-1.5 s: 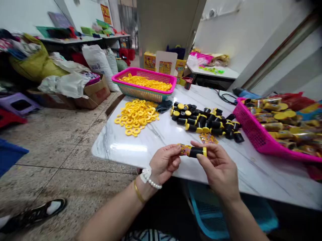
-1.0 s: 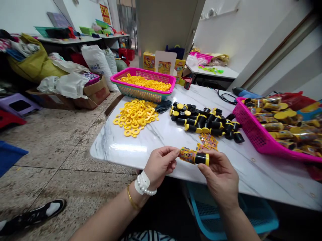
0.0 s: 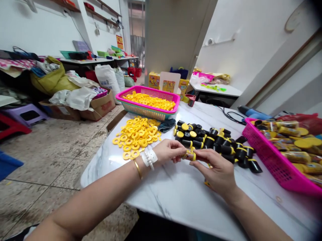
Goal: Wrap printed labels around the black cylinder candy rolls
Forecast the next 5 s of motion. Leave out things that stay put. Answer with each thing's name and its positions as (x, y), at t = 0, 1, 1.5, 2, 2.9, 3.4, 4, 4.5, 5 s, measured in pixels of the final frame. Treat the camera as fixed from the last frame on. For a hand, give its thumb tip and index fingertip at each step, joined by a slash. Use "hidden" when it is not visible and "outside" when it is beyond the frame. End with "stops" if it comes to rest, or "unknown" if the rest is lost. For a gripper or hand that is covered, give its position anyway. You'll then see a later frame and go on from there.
black candy roll with yellow cap: (190, 155) (194, 159) (191, 167) outside hidden hidden hidden hidden hidden
orange printed label: (188, 155) (191, 156) (190, 165) outside hidden hidden hidden hidden hidden
black candy roll with yellow cap: hidden hidden hidden hidden hidden hidden hidden (222, 146) (202, 163)
orange printed label: hidden hidden hidden hidden (189, 152) (197, 151) (189, 151) (187, 146) (186, 150)
left hand: (191, 147)/(185, 152) (192, 143)/(185, 153) (196, 154)/(192, 166) (204, 161)/(194, 162) (190, 152)/(184, 154) (192, 146)/(189, 156) (194, 150)/(186, 153) (187, 147)/(181, 149) (188, 147)/(181, 151)
right hand: (193, 160)/(194, 152) (199, 164)/(196, 156) (198, 172)/(196, 171) outside (192, 153)/(192, 141) (203, 147)/(202, 158) (192, 153)/(190, 155) (222, 147)/(222, 141) (196, 161)/(197, 167)

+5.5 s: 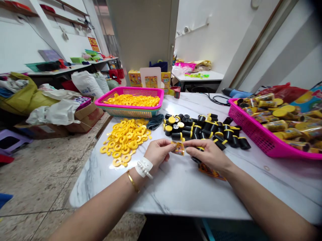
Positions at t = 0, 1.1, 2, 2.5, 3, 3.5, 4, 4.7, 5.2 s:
black candy roll with yellow cap: (197, 156) (189, 142) (193, 146) (183, 148) (181, 149) (179, 145) (184, 155) hidden hidden
orange printed label: (179, 148) (176, 142) (182, 142) (176, 146) (180, 148) (177, 145) (182, 154) hidden hidden
left hand: (180, 144)/(175, 148) (173, 139)/(173, 142) (176, 138)/(174, 139) (181, 146)/(180, 146) (183, 146)/(181, 145) (187, 152)/(182, 145) (183, 145)/(181, 151) (189, 161)/(188, 163) (181, 151)/(182, 156)
right hand: (184, 150)/(178, 148) (188, 147)/(189, 138) (190, 150)/(194, 142) (186, 155)/(186, 139) (185, 152)/(184, 149) (182, 152)/(183, 149) (187, 157)/(185, 151) (250, 183)/(247, 184) (208, 151)/(215, 145)

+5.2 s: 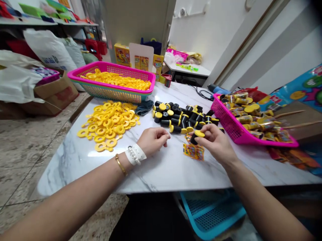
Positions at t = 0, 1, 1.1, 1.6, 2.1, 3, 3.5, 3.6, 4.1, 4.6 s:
black candy roll with yellow cap: (197, 137) (175, 143) (175, 143) (175, 143) (175, 143) (175, 143) (175, 143) (175, 143) (175, 144) (180, 118)
orange printed label: hidden (188, 150) (194, 145) (166, 133) (172, 127) (172, 127) (173, 127) (173, 126) (161, 119) (159, 124)
left hand: (170, 136)/(169, 141) (170, 133)/(169, 138) (174, 134)/(172, 139) (168, 128)/(163, 135) (164, 120)/(167, 132) (175, 134)/(171, 135) (170, 124)/(170, 134) (170, 124)/(169, 132) (162, 118)/(156, 126) (159, 122)/(159, 122)
right hand: (194, 137)/(200, 132) (192, 147)/(194, 151) (196, 140)/(197, 144) (163, 127)/(166, 130) (175, 118)/(176, 129) (175, 122)/(175, 126) (178, 121)/(179, 129) (178, 121)/(179, 130) (169, 144)/(167, 135) (180, 122)/(179, 111)

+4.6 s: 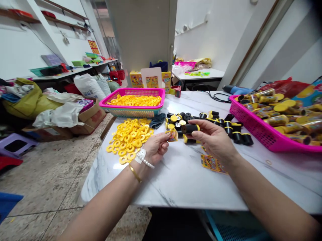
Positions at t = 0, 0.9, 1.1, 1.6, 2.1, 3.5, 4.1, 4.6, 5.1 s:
black candy roll with yellow cap: (192, 128) (188, 138) (183, 138) (179, 139) (178, 139) hidden hidden hidden hidden
orange printed label: hidden hidden hidden hidden hidden (209, 153) (182, 146) (185, 140) (175, 138)
left hand: (171, 134)/(172, 134) (174, 131)/(172, 137) (180, 137)/(177, 135) (179, 135)/(179, 140) (181, 142)/(181, 137) (189, 152)/(188, 158) (184, 145)/(180, 151) (180, 139)/(184, 145) (176, 135)/(175, 140)
right hand: (192, 133)/(189, 122) (183, 144)/(188, 135) (181, 145)/(183, 135) (181, 145)/(182, 137) (180, 144)/(182, 140) (209, 159)/(205, 157) (180, 143)/(182, 146) (187, 134)/(188, 144) (186, 137)/(186, 141)

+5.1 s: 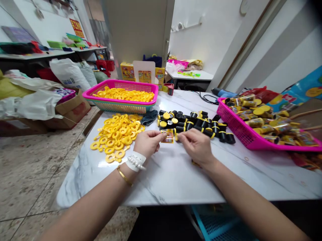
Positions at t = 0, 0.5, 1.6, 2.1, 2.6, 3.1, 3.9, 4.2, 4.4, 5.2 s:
black candy roll with yellow cap: hidden (182, 138) (177, 138) (177, 140) (175, 140) (176, 137) (172, 145) (171, 144) (170, 145) (172, 142)
orange printed label: (168, 136) (169, 139) (167, 137) (168, 136) (172, 140) (174, 137) (170, 144) (169, 143) (169, 146) (170, 141)
left hand: (169, 133)/(167, 138) (167, 137)/(169, 138) (167, 134)/(167, 137) (174, 137)/(171, 134) (174, 136)/(173, 140) (174, 135)/(173, 132) (176, 148)/(177, 142) (178, 144)/(176, 146) (175, 138)/(173, 144) (176, 143)/(174, 140)
right hand: (178, 136)/(178, 139) (186, 140)/(185, 133) (180, 142)/(177, 134) (181, 145)/(180, 135) (178, 147)/(179, 138) (179, 144)/(180, 135) (176, 144)/(178, 146) (173, 152)/(175, 147) (174, 150)/(174, 143) (177, 146)/(178, 140)

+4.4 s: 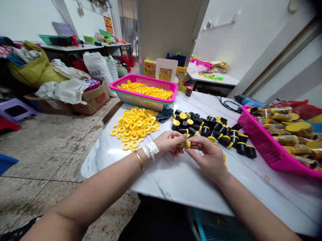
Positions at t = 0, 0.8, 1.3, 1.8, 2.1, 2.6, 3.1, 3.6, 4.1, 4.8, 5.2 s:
black candy roll with yellow cap: (185, 144) (186, 141) (185, 141) (188, 147) (192, 146) outside hidden hidden hidden hidden hidden
orange printed label: (183, 144) (184, 140) (183, 140) (187, 146) (191, 146) (233, 240) hidden hidden hidden hidden hidden
orange printed label: hidden hidden hidden hidden hidden hidden (210, 163) (199, 152) (198, 151) (186, 134) (188, 142)
left hand: (192, 138)/(187, 144) (192, 143)/(188, 139) (192, 139)/(185, 141) (190, 135)/(188, 147) (193, 138)/(188, 146) (198, 150)/(190, 152) (191, 144)/(187, 149) (192, 143)/(186, 149) (191, 145)/(186, 150) (192, 138)/(187, 141) (189, 146)/(182, 147)
right hand: (188, 149)/(189, 142) (191, 146)/(193, 140) (189, 148)/(190, 141) (191, 149)/(190, 140) (194, 147)/(192, 136) outside (210, 164)/(207, 161) (204, 157)/(200, 153) (199, 148)/(200, 149) (189, 139)/(193, 136) (191, 137)/(189, 144)

